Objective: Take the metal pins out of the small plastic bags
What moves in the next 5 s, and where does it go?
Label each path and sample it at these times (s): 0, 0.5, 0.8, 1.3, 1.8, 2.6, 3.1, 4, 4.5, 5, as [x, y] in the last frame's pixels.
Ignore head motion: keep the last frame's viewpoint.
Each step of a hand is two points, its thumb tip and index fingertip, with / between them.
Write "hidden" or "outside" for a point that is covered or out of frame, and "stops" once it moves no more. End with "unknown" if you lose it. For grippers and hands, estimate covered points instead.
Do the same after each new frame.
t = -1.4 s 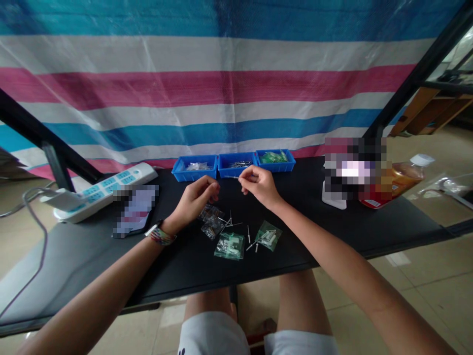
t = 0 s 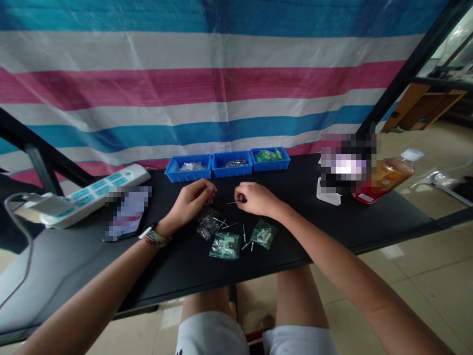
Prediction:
thin metal pin: [232, 203] [224, 193] [222, 192] [222, 190] [223, 191] [240, 161] hidden hidden hidden hidden
thin metal pin: [220, 227] [220, 227] [220, 227] [220, 227] [220, 227] [220, 227] [220, 227] [222, 190] [219, 192] [221, 187]
left hand: [216, 188]/[215, 193] [221, 196]/[219, 197] [219, 192]/[214, 203] [218, 193]/[215, 194] [217, 190]/[214, 201] [211, 188]/[196, 204] [210, 191]/[209, 187] [219, 193]/[216, 196] [215, 187]/[209, 198] [217, 191]/[213, 193]
right hand: [240, 204]/[238, 203] [225, 196]/[229, 194] [226, 194]/[230, 191] [224, 190]/[230, 191] [228, 193]/[232, 190] [251, 163]/[246, 163] [227, 223]/[222, 224] [224, 189]/[231, 191] [221, 198]/[227, 193] [224, 187]/[230, 190]

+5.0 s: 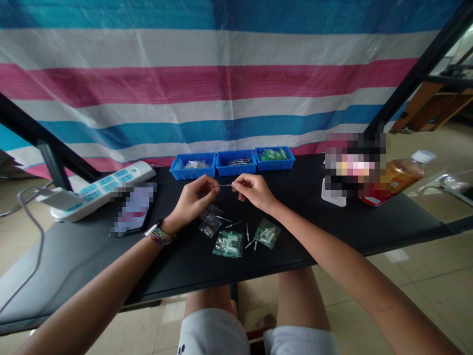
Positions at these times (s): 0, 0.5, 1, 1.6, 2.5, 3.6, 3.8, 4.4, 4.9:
thin metal pin: [225, 185] [225, 186] [231, 177] hidden hidden hidden hidden hidden hidden
thin metal pin: [223, 218] [223, 218] [223, 218] [223, 218] [222, 194] [225, 186] [226, 186] [236, 160] hidden
left hand: [222, 189]/[217, 191] [219, 186]/[216, 196] [215, 183]/[217, 195] [215, 182]/[217, 195] [220, 188]/[219, 196] [221, 189]/[218, 191] [220, 188]/[216, 194] [217, 184]/[218, 193] [214, 183]/[215, 191]
right hand: [229, 185]/[234, 189] [230, 190]/[233, 186] [238, 178]/[243, 178] [235, 195]/[234, 197] [228, 193]/[228, 192] [229, 184]/[232, 190] [229, 187]/[232, 185] [243, 167]/[243, 167] [222, 217]/[211, 217]

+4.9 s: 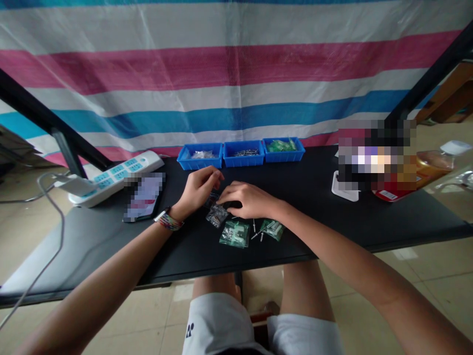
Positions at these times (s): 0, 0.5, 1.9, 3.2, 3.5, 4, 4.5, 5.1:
small clear plastic bag: [220, 202] [232, 187] [235, 178] hidden hidden hidden hidden hidden
small clear plastic bag: hidden hidden [216, 200] [236, 190] [238, 182] [228, 179] [233, 175] [230, 171]
left hand: [220, 173]/[221, 181] [228, 181]/[229, 177] [228, 181]/[230, 179] [209, 167]/[210, 164] [210, 168]/[210, 165] [230, 185]/[236, 175] [230, 181]/[232, 174] [224, 174]/[224, 173]
right hand: [228, 208]/[217, 207] [233, 182]/[229, 182] [233, 176]/[234, 165] [240, 193]/[237, 191] [240, 184]/[240, 188] [237, 171]/[240, 175] [232, 181]/[234, 172] [238, 174]/[237, 168]

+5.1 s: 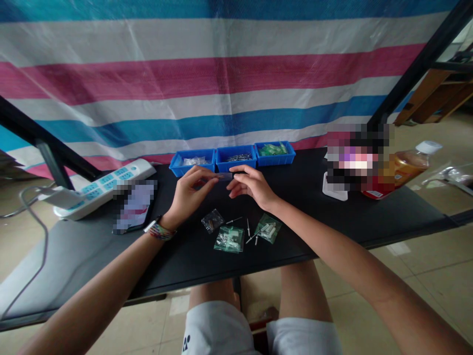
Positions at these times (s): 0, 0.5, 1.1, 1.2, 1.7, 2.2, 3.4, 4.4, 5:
thin metal pin: [234, 220] [234, 220] [234, 220] [234, 220] [234, 220] [234, 220] [234, 223] [228, 195] [225, 184]
small clear plastic bag: [223, 177] [192, 161] hidden hidden hidden hidden hidden hidden hidden
small clear plastic bag: [212, 221] [210, 219] [228, 187] [231, 186] [226, 181] [226, 183] [199, 162] hidden hidden
left hand: [218, 180]/[217, 179] [190, 162]/[187, 161] [206, 176]/[210, 169] [214, 183]/[220, 173] [220, 184]/[222, 184] [218, 186]/[225, 179] [199, 172]/[198, 160] [216, 183]/[217, 175] [222, 187]/[218, 192]
right hand: [231, 179]/[230, 174] [218, 224]/[210, 222] [230, 186]/[229, 190] [230, 178]/[230, 183] [225, 187]/[223, 181] [229, 184]/[231, 174] [239, 220]/[231, 223] [228, 194]/[232, 191] [228, 186]/[233, 183]

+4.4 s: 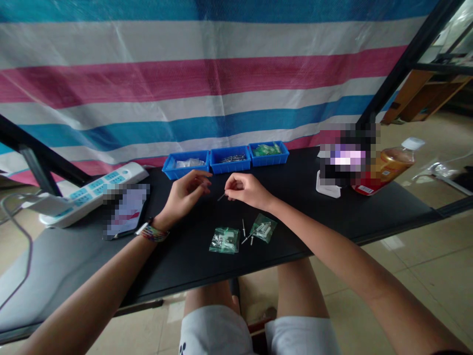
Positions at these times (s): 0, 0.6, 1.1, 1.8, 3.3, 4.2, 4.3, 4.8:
thin metal pin: [222, 196] [218, 185] [218, 185] [216, 185] hidden hidden hidden hidden
thin metal pin: [243, 228] [243, 228] [243, 228] [243, 228] [234, 223] [221, 187] stops
left hand: [209, 185]/[211, 177] [216, 188]/[212, 193] [215, 187]/[212, 191] [214, 183]/[211, 193] [214, 186]/[211, 196] [221, 193]/[217, 191] [220, 190]/[216, 191] [213, 183]/[212, 192]
right hand: [222, 195]/[226, 192] [221, 187]/[227, 184] [224, 184]/[229, 185] [225, 190]/[228, 187] [244, 220]/[243, 221] [221, 190]/[221, 185] [221, 192]/[219, 186] [225, 190]/[226, 185]

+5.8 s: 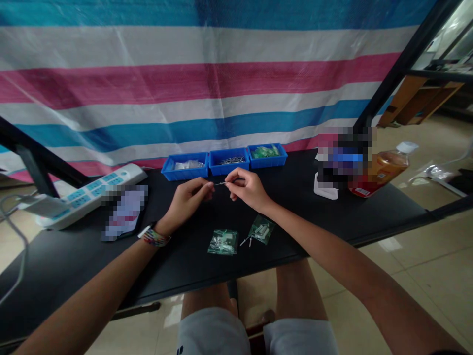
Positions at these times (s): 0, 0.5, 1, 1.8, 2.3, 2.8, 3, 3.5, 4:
thin metal pin: [220, 183] [229, 161] hidden hidden hidden hidden hidden hidden hidden
thin metal pin: [245, 241] [245, 241] [245, 241] [230, 206] [221, 186] stops
right hand: [224, 185]/[228, 183] [234, 165]/[236, 166] [239, 227]/[240, 223] [236, 211]/[231, 207] [223, 183]/[230, 184] [221, 188]/[227, 184] [223, 187]/[229, 184] [221, 185]/[229, 186] [223, 189]/[229, 185]

